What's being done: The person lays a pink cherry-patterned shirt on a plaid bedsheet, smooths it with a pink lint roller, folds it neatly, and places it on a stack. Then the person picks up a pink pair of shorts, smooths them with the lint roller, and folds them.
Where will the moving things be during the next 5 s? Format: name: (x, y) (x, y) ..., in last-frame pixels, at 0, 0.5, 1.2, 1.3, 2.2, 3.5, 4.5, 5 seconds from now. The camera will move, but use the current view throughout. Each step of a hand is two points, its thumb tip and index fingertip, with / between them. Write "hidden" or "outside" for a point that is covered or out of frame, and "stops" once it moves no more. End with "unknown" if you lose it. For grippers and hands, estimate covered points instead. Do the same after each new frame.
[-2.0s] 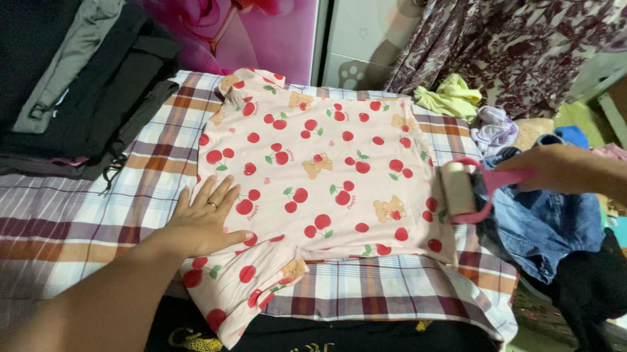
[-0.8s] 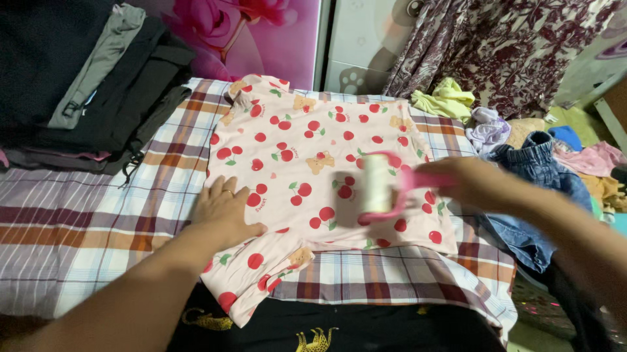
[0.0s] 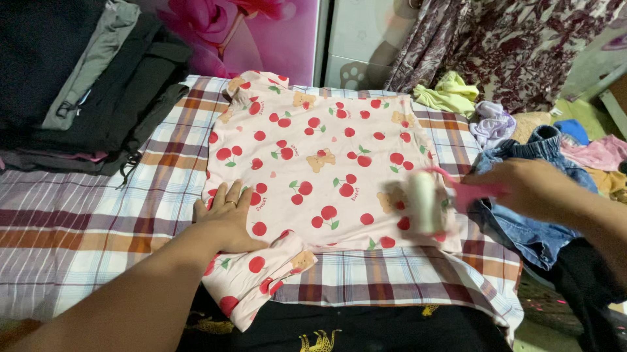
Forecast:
pink lint roller: (449, 198) (416, 208) (488, 170) (488, 170) (386, 138) (312, 207) (282, 156) (450, 149)
left hand: (265, 251)/(249, 189) (265, 245)/(248, 189) (319, 254)/(326, 251) (320, 254)/(326, 253) (248, 238)/(231, 185) (257, 244)/(233, 185) stops
right hand: (492, 198)/(463, 187) (445, 214)/(428, 197) (437, 242)/(437, 227) (446, 246)/(439, 227) (422, 175)/(417, 144) (352, 209)/(325, 193) (320, 156)/(297, 143) (491, 157)/(473, 137)

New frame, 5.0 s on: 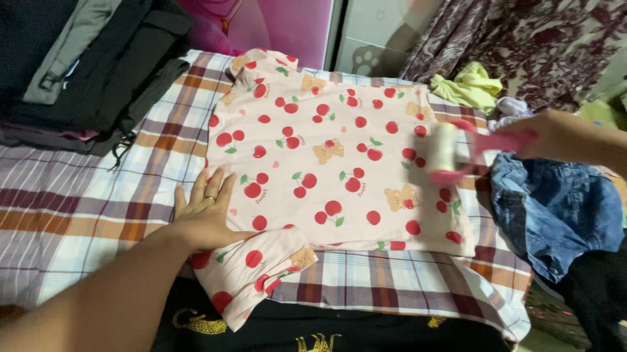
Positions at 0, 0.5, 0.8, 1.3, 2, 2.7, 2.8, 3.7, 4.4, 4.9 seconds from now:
pink lint roller: (468, 148) (386, 169) (511, 174) (386, 199) (425, 196) (512, 201) (475, 177) (456, 135) (504, 166) (406, 189)
left hand: (257, 237)/(232, 176) (255, 240)/(232, 178) (257, 237)/(237, 177) (334, 228)/(325, 179) (328, 237)/(325, 185) (331, 235)/(324, 183) (331, 235)/(325, 184) (331, 230)/(323, 184) stops
right hand: (511, 159)/(493, 136) (421, 170)/(399, 159) (561, 177)/(526, 155) (418, 204)/(394, 190) (471, 205)/(436, 182) (566, 205)/(529, 190) (516, 191)/(486, 162) (496, 149)/(475, 124) (552, 186)/(526, 160) (445, 191)/(416, 181)

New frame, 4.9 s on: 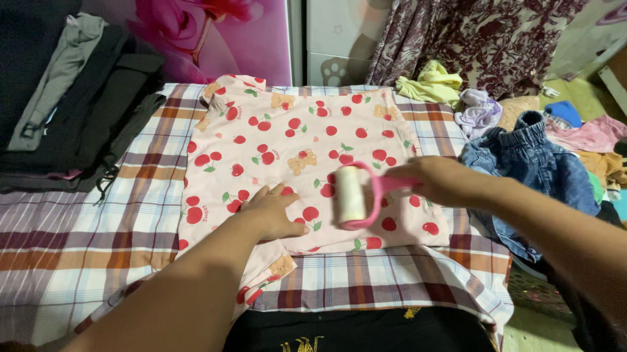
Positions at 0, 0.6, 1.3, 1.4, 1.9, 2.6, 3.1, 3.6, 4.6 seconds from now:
pink lint roller: (372, 190) (477, 134) (470, 154) stops
pink cherry-patterned shirt: (302, 175) (302, 175) (305, 175) (305, 176) (301, 156) (304, 154) (307, 150) (302, 172) (298, 171)
left hand: (304, 236)/(297, 195) (309, 245)/(296, 214) (227, 250)/(241, 209) (216, 237)/(224, 222) (184, 115)/(192, 104) (199, 190)/(189, 182) (197, 193)/(188, 188) (178, 230)/(174, 213) (167, 240)/(160, 213)
right hand: (409, 187)/(382, 181) (484, 172)/(485, 137) (431, 241)/(414, 215) (426, 238)/(418, 220) (423, 148)/(426, 153) (422, 175)/(425, 162) (422, 175)/(428, 170) (432, 197)/(439, 186) (464, 178)/(485, 145)

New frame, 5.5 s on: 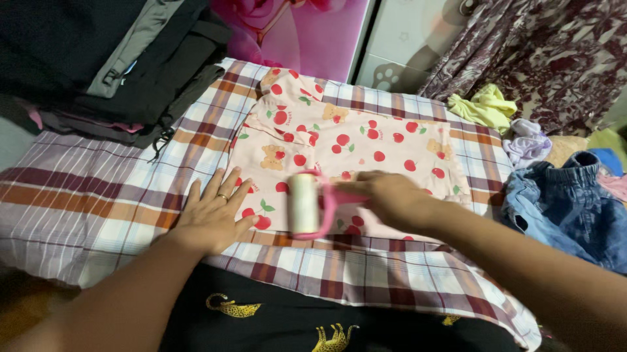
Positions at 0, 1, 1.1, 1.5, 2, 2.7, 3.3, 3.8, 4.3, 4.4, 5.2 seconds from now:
pink lint roller: (325, 199) (448, 211) (485, 214) (389, 200) (434, 209) (296, 206) (447, 211) (478, 164) (409, 147) stops
left hand: (253, 219)/(246, 181) (303, 222)/(292, 184) (304, 222)/(291, 183) (307, 224)/(292, 184) (307, 225)/(293, 184) (243, 219)/(241, 183) (238, 219)/(237, 186) (241, 208)/(237, 182) (279, 152)/(291, 125) (276, 153)/(287, 134) (238, 202)/(246, 185)
right hand: (364, 205)/(340, 194) (483, 219)/(456, 199) (520, 226)/(492, 204) (431, 213)/(405, 192) (470, 220)/(443, 201) (333, 205)/(303, 191) (483, 222)/(457, 201) (511, 185)/(495, 160) (429, 187)/(418, 149) (429, 188)/(419, 151) (396, 179)/(390, 160)

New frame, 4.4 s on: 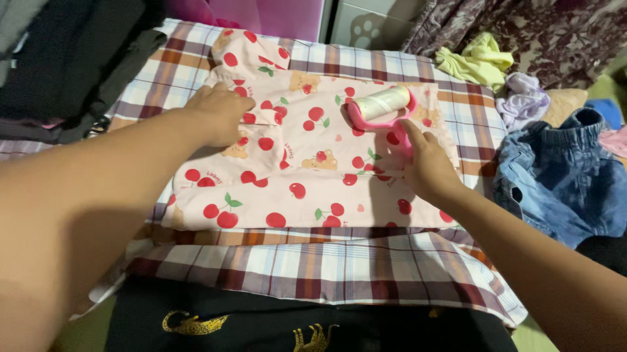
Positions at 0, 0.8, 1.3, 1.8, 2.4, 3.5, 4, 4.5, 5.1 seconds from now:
pink lint roller: (390, 119) (390, 125) (392, 129) (392, 125) (243, 173) (287, 178) (215, 172) (375, 177) (474, 128)
pink cherry-patterned shirt: (318, 150) (307, 158) (311, 157) (301, 163) (298, 149) (298, 149) (298, 149) (298, 149) (323, 156)
left hand: (236, 134)/(248, 109) (187, 201)/(196, 180) (177, 196)/(188, 196) (182, 190)/(190, 173) (192, 200)/(197, 161) (177, 200)/(191, 159) (175, 201)/(188, 157) (180, 204)/(191, 159) (194, 132)/(197, 128)
right hand: (415, 164)/(404, 122) (377, 159)/(369, 137) (283, 212)/(268, 196) (405, 154)/(416, 129) (297, 182)/(270, 150) (335, 186)/(309, 158) (273, 173)/(241, 150) (423, 190)/(395, 166) (482, 163)/(485, 129)

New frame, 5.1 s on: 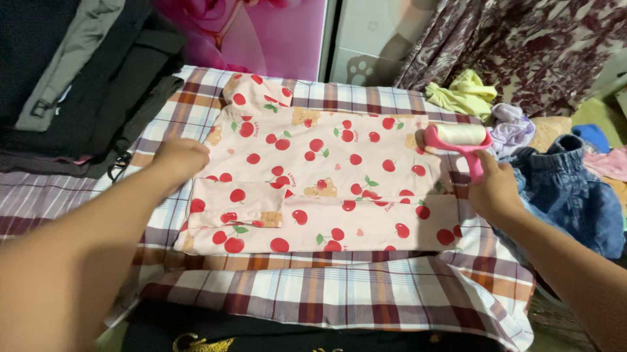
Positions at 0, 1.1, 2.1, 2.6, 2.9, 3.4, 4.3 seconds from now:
pink lint roller: (465, 149) (461, 139) (377, 123) (328, 149) (376, 159) (411, 155) (392, 148)
left hand: (206, 159)/(209, 156) (217, 133)/(219, 116) (237, 171)/(226, 139) (279, 179)/(268, 146) (284, 185)/(272, 155) (262, 180)/(252, 153) (212, 181)/(201, 151)
right hand: (477, 181)/(477, 149) (460, 153)/(494, 126) (404, 128)/(391, 114) (357, 151)/(340, 138) (405, 163)/(386, 149) (440, 163)/(421, 146) (418, 158)/(405, 139)

